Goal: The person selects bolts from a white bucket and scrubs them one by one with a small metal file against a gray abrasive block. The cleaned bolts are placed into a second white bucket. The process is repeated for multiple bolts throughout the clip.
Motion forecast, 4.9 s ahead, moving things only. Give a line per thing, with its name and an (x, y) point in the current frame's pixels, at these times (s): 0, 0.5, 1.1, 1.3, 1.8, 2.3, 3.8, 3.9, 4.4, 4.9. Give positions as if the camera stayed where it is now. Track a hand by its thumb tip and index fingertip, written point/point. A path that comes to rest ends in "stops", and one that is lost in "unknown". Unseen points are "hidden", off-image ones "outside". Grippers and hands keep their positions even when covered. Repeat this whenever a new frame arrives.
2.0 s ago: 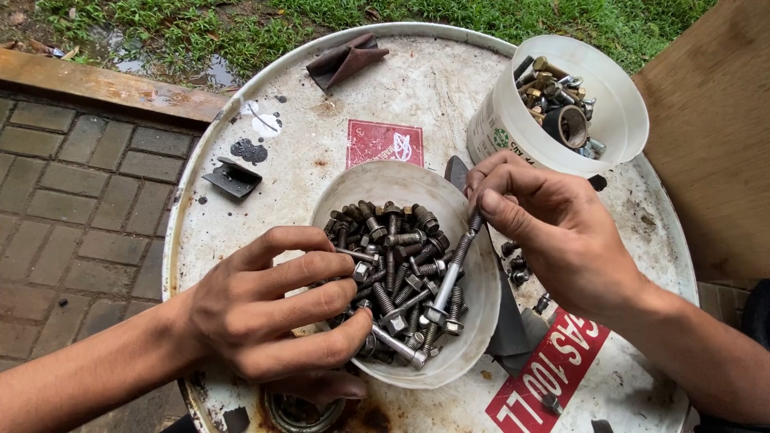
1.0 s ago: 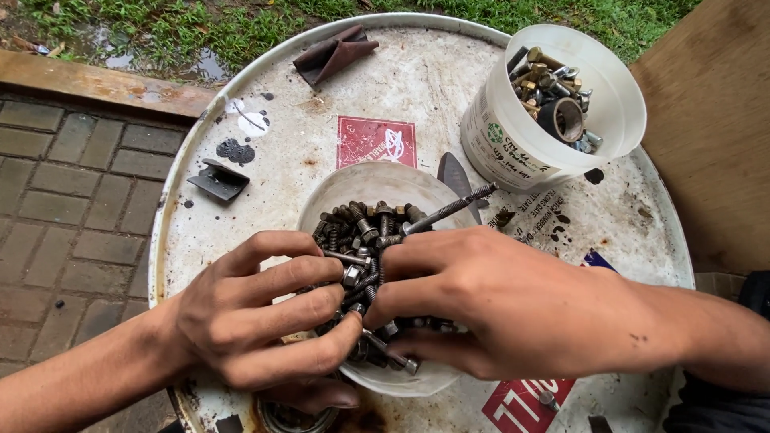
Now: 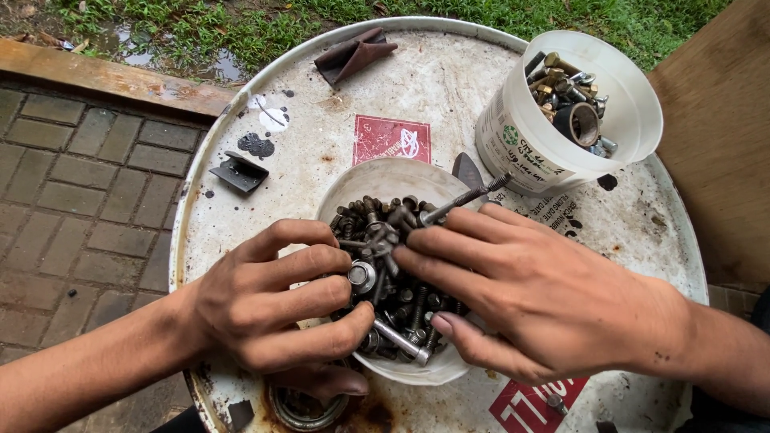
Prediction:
thick silver flange bolt: hidden hidden hidden hidden hidden hidden (407, 290) (412, 259) (382, 257) (382, 254)
left hand: (368, 391)/(360, 313) (367, 396)/(367, 309) (362, 400)/(363, 311) (364, 402)/(363, 311) (358, 387)/(361, 298) (358, 389)/(358, 304) (342, 397)/(350, 307) (346, 399)/(350, 309) (348, 395)/(352, 306) (350, 394)/(350, 306)
right hand: (434, 324)/(397, 253) (447, 308)/(403, 280) (445, 316)/(408, 298) (437, 305)/(414, 295) (390, 288)/(430, 283) (405, 290)/(435, 286) (435, 283)/(452, 291) (435, 248)/(450, 252) (404, 229)/(408, 224) (421, 309)/(416, 310)

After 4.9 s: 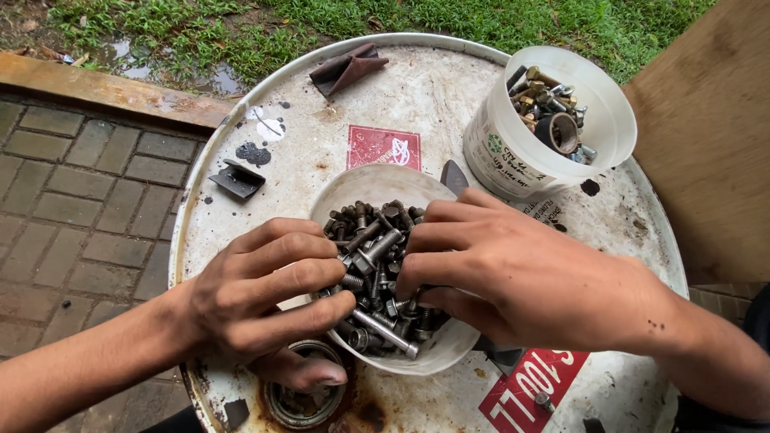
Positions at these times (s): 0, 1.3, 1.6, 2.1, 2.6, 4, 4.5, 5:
white bucket of dark bolts: (396, 271) (392, 270) (396, 272) (400, 273) (401, 268) (378, 253) (368, 203) (368, 203)
short hex-head bolt: hidden hidden hidden hidden (411, 274) (462, 221) (503, 233) (490, 266)
gray sandpaper sheet: (501, 332) (501, 332) (501, 332) (501, 332) (501, 332) (501, 332) (501, 332) (502, 270)
left hand: (345, 380)/(346, 299) (345, 380)/(346, 299) (345, 381)/(342, 303) (343, 385)/(344, 301) (349, 378)/(346, 297) (317, 269)/(310, 265) (455, 395)/(429, 347) (483, 336)/(483, 322)
right hand: (413, 301)/(408, 302) (392, 297)/(411, 283) (403, 256)/(409, 241) (421, 305)/(421, 271) (429, 277)/(429, 257) (473, 217)/(443, 216) (501, 247)/(497, 232) (495, 273)/(485, 257)

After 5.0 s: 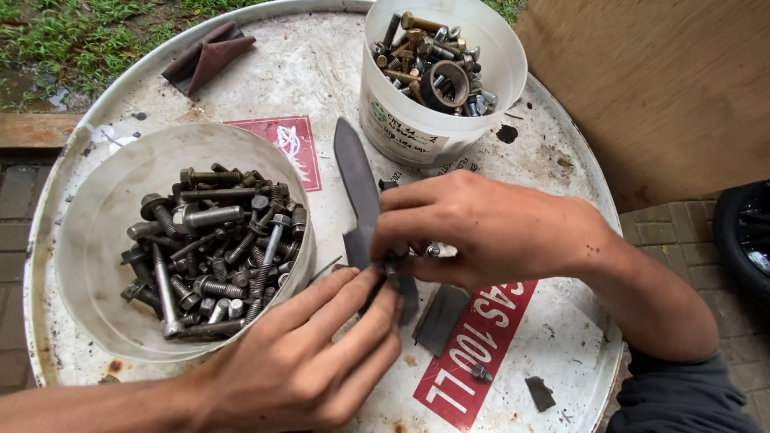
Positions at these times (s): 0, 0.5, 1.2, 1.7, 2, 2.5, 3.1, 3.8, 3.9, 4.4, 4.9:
short hex-head bolt: (387, 262) (384, 240) (384, 298) (377, 286) (375, 281) (373, 276) (368, 292) (377, 285) (385, 244) (387, 259) (369, 286)
gray sandpaper sheet: (375, 274) (357, 266) (345, 278) (338, 281) (335, 279) (334, 274) (338, 270) (337, 275) (345, 281) (346, 277) (338, 272)
gray knife blade: (357, 176) (371, 172) (361, 181) (357, 183) (370, 184) stops
left hand: (381, 341)/(390, 322) (357, 370)/(355, 337) (335, 386)/(363, 325) (344, 355)/(370, 321) (341, 364)/(363, 318) (333, 363)/(357, 317) (350, 337)/(347, 321) (342, 350)/(346, 327) (354, 333)/(346, 324) (357, 326)/(343, 330) (350, 347)/(345, 328)
right hand: (395, 267)/(380, 254) (380, 253)/(375, 235) (382, 310)/(376, 290) (369, 301)/(368, 282) (370, 296)/(363, 278) (368, 287)/(356, 276) (371, 287)/(358, 280) (380, 296)/(374, 300) (380, 258)/(378, 249) (390, 264)/(384, 271) (367, 294)/(358, 287)

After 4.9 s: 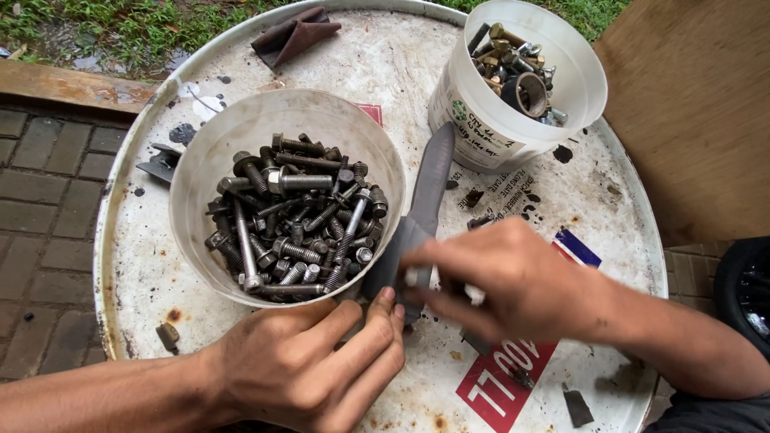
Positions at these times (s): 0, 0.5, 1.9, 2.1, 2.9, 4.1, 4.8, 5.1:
short hex-head bolt: (414, 280) (408, 290) (416, 256) (426, 245) (418, 212) (425, 270) (430, 257) (434, 239)
left hand: (398, 336)/(387, 318) (384, 359)/(395, 314) (398, 340)/(393, 312) (399, 338)/(395, 310) (391, 344)/(393, 309) stops
right hand: (411, 288)/(402, 279) (407, 300)/(398, 279) (416, 271)/(411, 247) (422, 260)/(421, 243) (416, 232)/(409, 219) (424, 283)/(423, 288) (430, 265)/(430, 266) (435, 244)/(431, 250)

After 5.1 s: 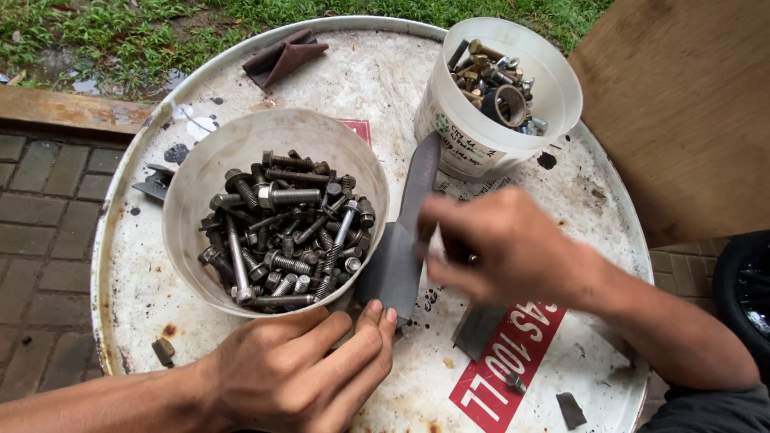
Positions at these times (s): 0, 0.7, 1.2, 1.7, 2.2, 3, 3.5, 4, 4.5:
short hex-head bolt: (426, 244) (519, 175) (506, 190) (419, 261) (416, 261) (420, 234) (405, 278) (403, 275) (402, 225)
left hand: (387, 349)/(389, 316) (377, 329)/(376, 329) (376, 333)/(380, 327) (387, 343)/(388, 321) (392, 329)/(384, 318) (381, 336)/(389, 309) (384, 328)/(387, 308) (375, 352)/(384, 320) (379, 350)/(382, 318)
right hand: (426, 249)/(423, 254) (523, 159)/(518, 207) (510, 176)/(503, 209) (405, 277)/(425, 263) (410, 279)/(416, 259) (417, 246)/(421, 229) (408, 292)/(397, 289) (402, 288)/(386, 291) (397, 242)/(397, 235)

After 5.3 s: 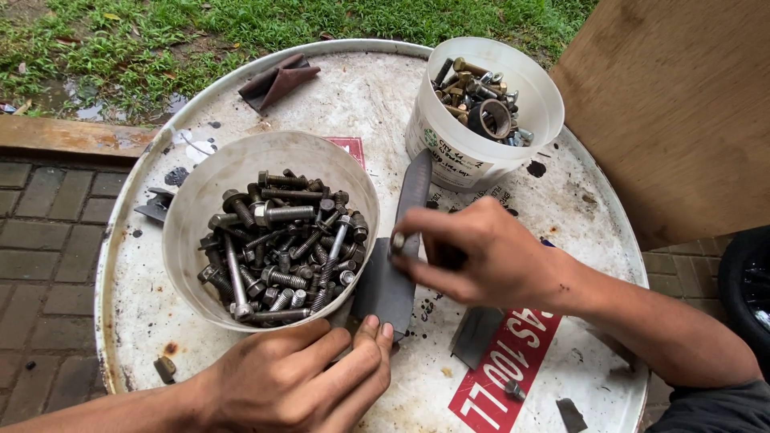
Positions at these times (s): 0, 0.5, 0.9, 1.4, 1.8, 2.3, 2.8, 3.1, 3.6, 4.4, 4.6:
short hex-head bolt: (399, 244) (398, 290) (402, 260) (401, 243) (397, 313) (401, 283) (398, 251) (395, 274) (401, 248) (402, 257) (400, 290)
gray knife blade: (415, 188) (418, 199) (418, 194) (417, 189) (417, 201) (416, 198) (417, 191) (417, 197) (417, 191) (420, 194) (420, 203)
left hand: (381, 363)/(381, 335) (377, 369)/(379, 345) (380, 355)/(378, 343) (389, 359)/(378, 344) (376, 368)/(367, 359) (375, 361)/(381, 347) (376, 366)/(382, 339) (368, 382)/(385, 339) (372, 377)/(384, 339) (380, 361)/(384, 348) (385, 355)/(378, 355)
right hand: (395, 264)/(400, 256) (391, 309)/(391, 301) (395, 275)/(401, 280) (396, 260)/(399, 251) (396, 332)/(392, 330) (395, 300)/(397, 306) (392, 272)/(400, 269) (391, 291)/(395, 294) (395, 267)/(407, 272) (396, 287)/(401, 279) (395, 308)/(401, 305)

